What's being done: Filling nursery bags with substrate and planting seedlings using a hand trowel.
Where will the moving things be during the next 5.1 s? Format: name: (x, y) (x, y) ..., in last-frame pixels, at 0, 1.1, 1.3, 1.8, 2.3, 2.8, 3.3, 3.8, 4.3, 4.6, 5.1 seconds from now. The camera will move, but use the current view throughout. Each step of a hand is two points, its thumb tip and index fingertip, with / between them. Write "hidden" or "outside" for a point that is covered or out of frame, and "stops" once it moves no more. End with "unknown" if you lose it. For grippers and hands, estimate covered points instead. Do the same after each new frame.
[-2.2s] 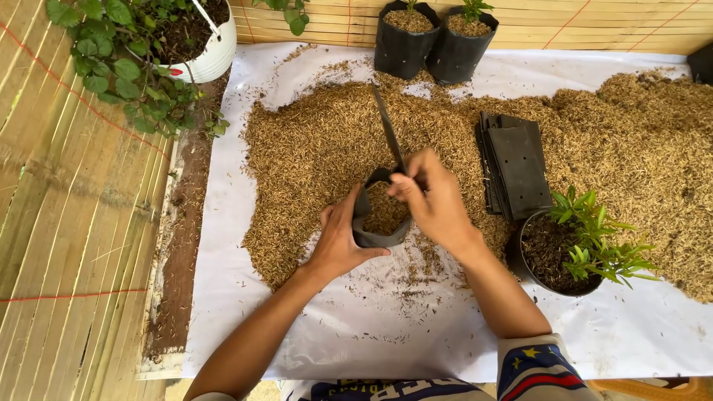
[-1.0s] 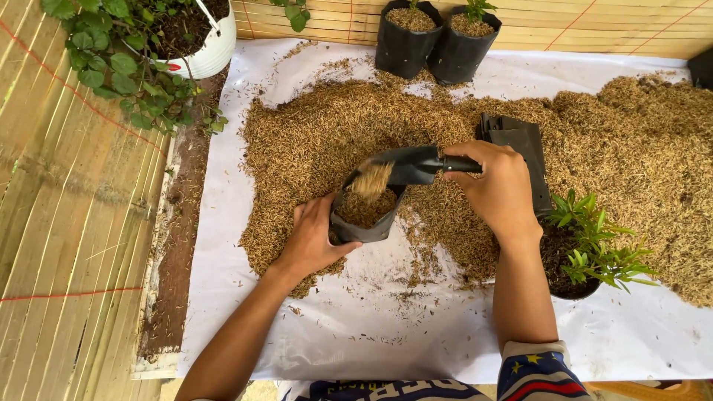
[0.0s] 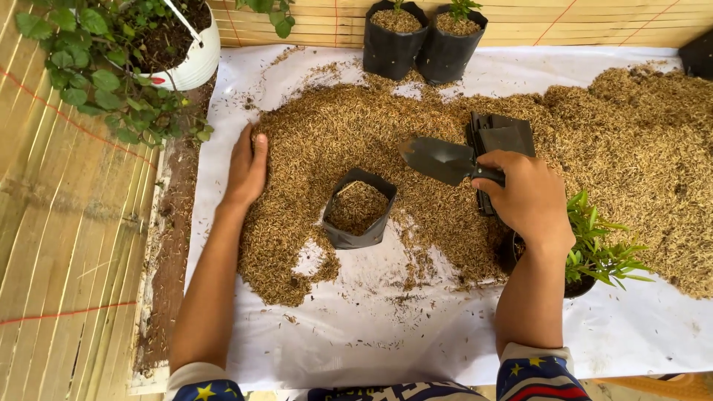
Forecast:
black hand trowel: (452, 164) (414, 166) (417, 175) (396, 183) (403, 163) (446, 137) (403, 169) (392, 164) (385, 155) (413, 152) (393, 185)
open black nursery bag: (359, 209) (357, 210) (357, 210) (362, 223) (356, 205) stops
left hand: (262, 131)/(253, 125) (359, 254)/(314, 180) (361, 256)/(319, 184) (351, 265)/(336, 207) (347, 247)/(322, 200) (347, 247)/(326, 188) (351, 249)/(331, 201) stops
right hand: (478, 180)/(480, 159) (445, 185)/(433, 163) (453, 188)/(440, 167) (421, 206)/(417, 205) (433, 179)/(425, 157) (398, 179)/(397, 153) (363, 203)/(358, 190) (355, 198)/(349, 188) (350, 182)/(350, 177) (374, 180)/(370, 174) (359, 216)/(355, 211)

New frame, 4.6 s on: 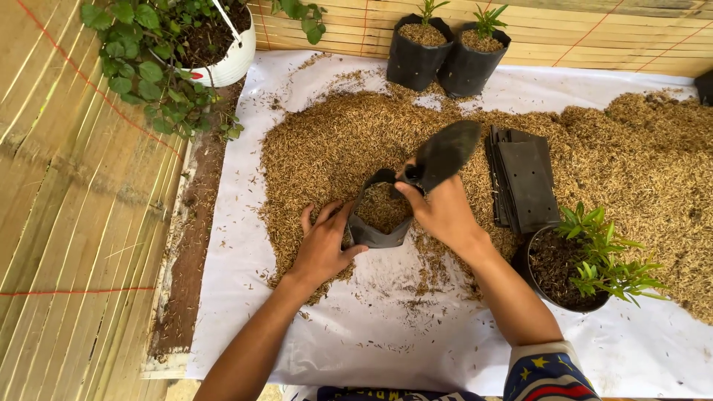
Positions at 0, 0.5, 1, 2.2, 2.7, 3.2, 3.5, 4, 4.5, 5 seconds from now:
black hand trowel: (439, 158) (419, 189) (441, 194) (409, 173) (452, 162) (492, 159) (468, 189) (408, 204) (391, 176) (420, 177)
open black nursery bag: (380, 211) (378, 211) (380, 211) (375, 215) (382, 212) (383, 213) (387, 210) (409, 251) (388, 227) (377, 208)
left hand: (367, 248)/(351, 205) (366, 246)/(352, 204) (366, 248)/(353, 206) (366, 249)/(352, 205) (365, 250)/(352, 206) (366, 255)/(350, 201) (383, 255)/(353, 188) (392, 295)/(388, 230) (376, 267)/(365, 214) (358, 246)/(345, 200)
right hand: (399, 184)/(395, 177) (384, 216)/(379, 211) (403, 218)/(402, 209) (368, 197)/(373, 191) (404, 180)/(407, 175) (441, 193)/(443, 187) (471, 223)/(478, 209) (442, 227)/(437, 217) (414, 187)/(409, 179) (461, 181)/(454, 161)

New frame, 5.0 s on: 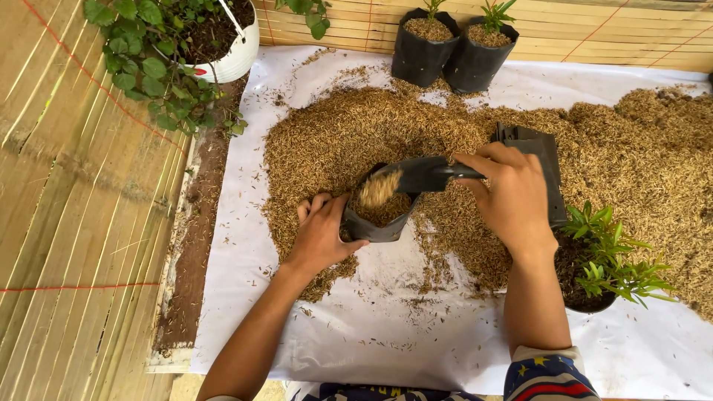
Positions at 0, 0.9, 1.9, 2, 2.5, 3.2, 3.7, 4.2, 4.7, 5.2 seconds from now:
black hand trowel: (423, 175) (414, 175) (435, 173) (446, 173) (415, 183) (448, 178) (425, 175) (417, 166) (455, 165) (440, 168)
left hand: (361, 244)/(348, 198) (359, 257)/(352, 212) (377, 255)/(356, 193) (383, 257)/(357, 193) (383, 253)/(357, 193) (377, 256)/(357, 193) (378, 253)/(359, 192) (376, 252)/(354, 198) stops
right hand: (465, 179)/(458, 159) (444, 186)/(439, 177) (398, 210)/(392, 198) (398, 198)/(396, 182) (374, 217)/(371, 204) (412, 213)/(413, 200) (388, 203)/(386, 192) (373, 187)/(373, 183) (416, 205)/(412, 196) (403, 200)/(403, 190)

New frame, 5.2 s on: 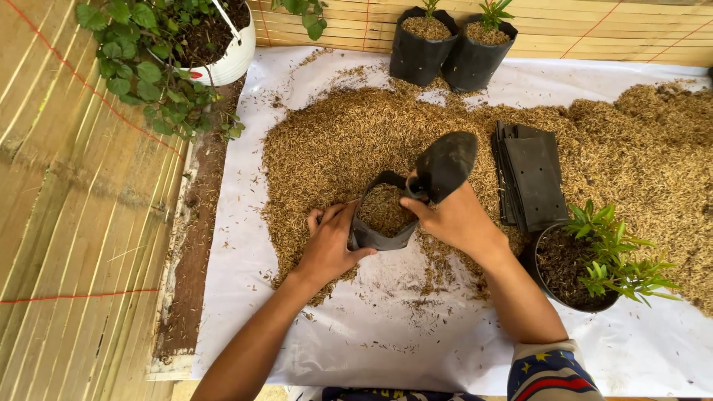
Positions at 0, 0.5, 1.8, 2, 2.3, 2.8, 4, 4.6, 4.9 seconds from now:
black hand trowel: (441, 169) (450, 170) (419, 178) (418, 169) (429, 162) (431, 179) (471, 141) (392, 191) (405, 156)
open black nursery bag: (383, 213) (383, 212) (380, 215) (380, 215) (383, 213) (382, 212) (395, 231) (403, 243) (399, 233)
left hand: (373, 254)/(355, 204) (374, 254)/(356, 204) (374, 252)/(356, 205) (373, 252)/(356, 205) (373, 252)/(357, 207) (374, 252)/(357, 205) (367, 267)/(366, 219) (389, 285)/(378, 226) (383, 273)/(369, 220)
right hand: (405, 203)/(404, 193) (411, 205)/(409, 196) (373, 200)/(380, 198) (374, 192)/(378, 187) (387, 185)/(394, 181) (384, 206)/(384, 196) (458, 183)/(469, 164) (420, 204)/(416, 197) (432, 172)/(427, 159)

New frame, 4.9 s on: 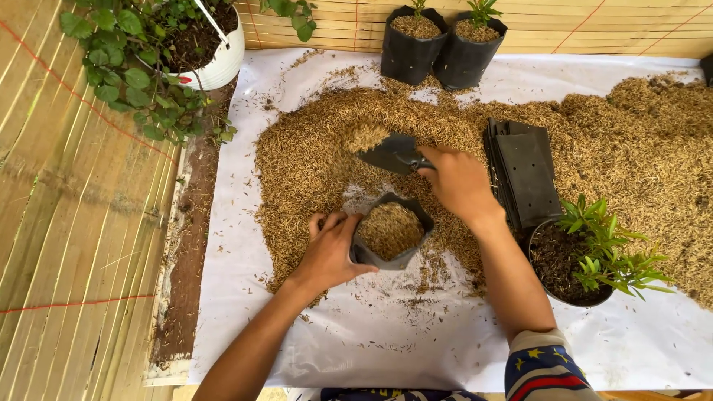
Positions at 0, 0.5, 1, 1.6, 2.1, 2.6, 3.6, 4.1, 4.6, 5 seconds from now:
black hand trowel: (396, 155) (427, 151) (405, 199) (417, 155) (439, 154) (460, 138) (425, 153) (394, 169) (432, 149) (442, 174)
open black nursery bag: (391, 232) (372, 208) (396, 245) (392, 237) (379, 207) (377, 208) (375, 209) (373, 211) (376, 206) (376, 206)
left hand: (376, 273)/(361, 220) (356, 249)/(340, 204) (368, 281)/(367, 232) (364, 273)/(362, 224) (358, 248)/(341, 205) (377, 245)/(346, 198) stops
right hand: (423, 170)/(417, 157) (464, 170)/(461, 144) (439, 215)/(437, 213) (446, 170)/(443, 152) (478, 163)/(480, 143) (408, 182)/(401, 175) (381, 181)/(381, 177) (359, 197)/(358, 197) (393, 175)/(392, 177) (395, 201)/(398, 195)

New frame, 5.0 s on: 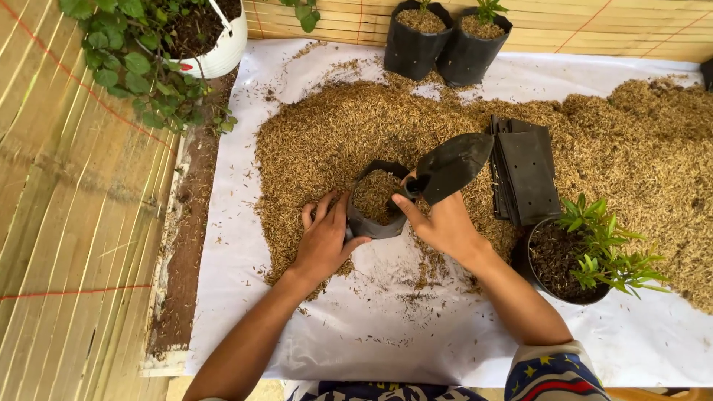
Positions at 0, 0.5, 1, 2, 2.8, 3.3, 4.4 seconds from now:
black hand trowel: (446, 169) (417, 161) (429, 135) (402, 153) (453, 179) (484, 139) (428, 186)
right hand: (397, 195)/(400, 189) (374, 191)/(374, 186) (384, 165)/(385, 163) (364, 179)/(363, 174) (404, 200)/(405, 188) (472, 184)/(483, 170) (453, 210)/(449, 201)

